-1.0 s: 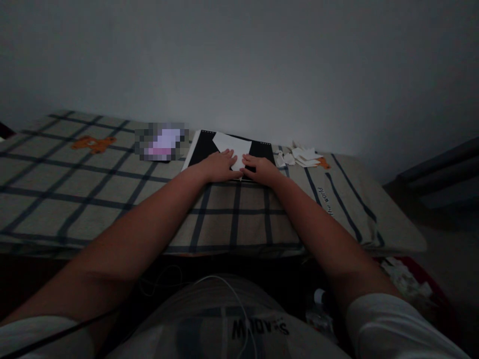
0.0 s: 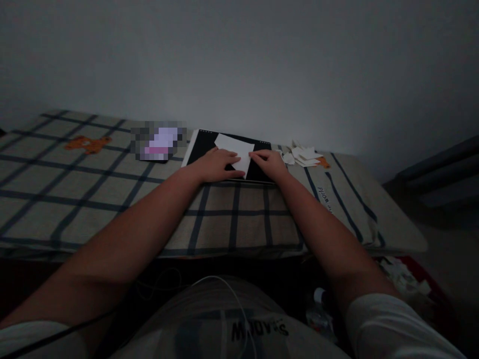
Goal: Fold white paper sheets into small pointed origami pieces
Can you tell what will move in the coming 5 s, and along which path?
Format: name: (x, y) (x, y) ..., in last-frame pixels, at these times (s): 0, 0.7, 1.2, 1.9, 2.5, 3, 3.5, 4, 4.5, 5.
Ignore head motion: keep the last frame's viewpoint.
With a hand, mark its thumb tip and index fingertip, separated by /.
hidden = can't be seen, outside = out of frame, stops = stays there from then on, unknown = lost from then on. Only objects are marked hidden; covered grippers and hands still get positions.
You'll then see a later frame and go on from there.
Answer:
white folded paper sheet: (237, 152) (241, 162) (241, 162) (244, 148) (249, 140) (246, 155) (245, 155) (243, 159) stops
left hand: (242, 174)/(240, 159) (235, 164)/(234, 157) (232, 163)/(229, 154) (227, 150)/(220, 129) (221, 128)/(220, 132) (224, 164)/(229, 158) (229, 159)/(229, 160) (230, 161)/(231, 162) (234, 164)/(234, 162) (234, 166)/(235, 165)
right hand: (249, 158)/(244, 157) (250, 166)/(250, 157) (250, 166)/(250, 151) (257, 153)/(267, 129) (265, 139)/(267, 140) (260, 162)/(256, 160) (254, 160)/(254, 165) (253, 163)/(257, 167) (251, 164)/(254, 167) (253, 162)/(250, 157)

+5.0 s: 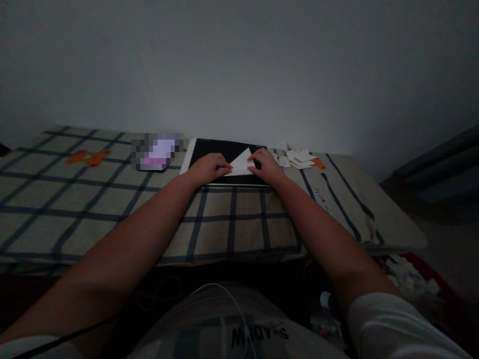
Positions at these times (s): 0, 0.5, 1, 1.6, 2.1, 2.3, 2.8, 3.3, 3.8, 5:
white folded paper sheet: (239, 166) (237, 166) (235, 162) (232, 166) stops
left hand: (231, 172)/(232, 171) (230, 170)/(231, 169) (231, 175)/(229, 177) (235, 176)/(235, 168) (238, 180)/(240, 167) (237, 180)/(239, 165) (236, 177)/(237, 164) stops
right hand: (249, 167)/(247, 163) (243, 172)/(240, 174) (247, 168)/(243, 166) (242, 171)/(239, 162) (241, 173)/(235, 162) (242, 174)/(236, 162) (240, 177)/(233, 165) (239, 178)/(234, 165) (240, 176)/(234, 166) (240, 176)/(236, 172)

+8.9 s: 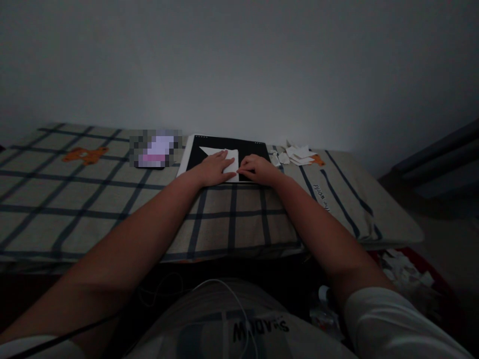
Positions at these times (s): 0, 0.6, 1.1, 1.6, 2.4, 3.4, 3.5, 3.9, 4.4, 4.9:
right hand: (240, 172)/(236, 176) (240, 169)/(237, 172) (241, 166)/(237, 166) (240, 167)/(236, 160) (246, 165)/(236, 159) (245, 164)/(238, 165) (245, 163)/(238, 164) (246, 161)/(239, 161) (244, 163)/(240, 158) (242, 166)/(241, 171)

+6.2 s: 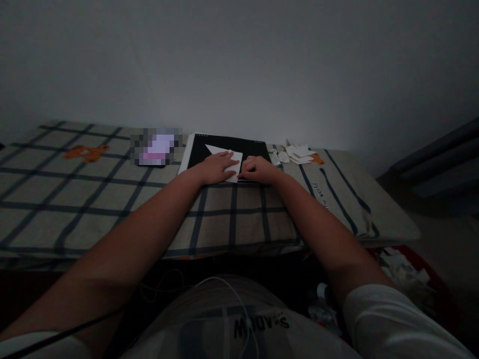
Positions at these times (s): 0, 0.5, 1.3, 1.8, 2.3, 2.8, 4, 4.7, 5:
white folded paper sheet: (231, 161) (231, 161) (232, 161) (231, 161) (231, 161) (228, 160) (225, 159) (233, 167) (234, 171)
right hand: (239, 176)/(247, 182) (239, 173)/(241, 181) (245, 162)/(241, 167) (244, 156)/(242, 161) (245, 156)/(243, 162) (241, 162)/(238, 166) (242, 174)/(243, 181) (241, 162)/(237, 164) (242, 162)/(235, 154)

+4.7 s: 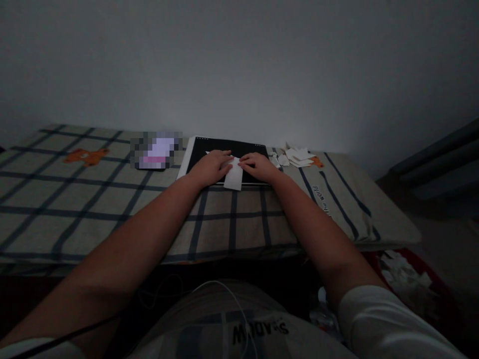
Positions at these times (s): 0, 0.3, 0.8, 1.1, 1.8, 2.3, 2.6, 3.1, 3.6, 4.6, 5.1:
left hand: (231, 166)/(234, 158) (229, 168)/(232, 163) (229, 167)/(232, 164) (233, 171)/(238, 165) (234, 171)/(242, 164) (234, 170)/(236, 165) (231, 171)/(236, 161) (235, 170)/(237, 162) (234, 171)/(237, 163) stops
right hand: (241, 165)/(237, 168) (242, 165)/(235, 157) (245, 163)/(240, 164) (248, 159)/(244, 160) (252, 157)/(246, 156) (248, 158)/(245, 155) (247, 161)/(241, 158) (249, 163)/(241, 160) (248, 159)/(244, 156) stops

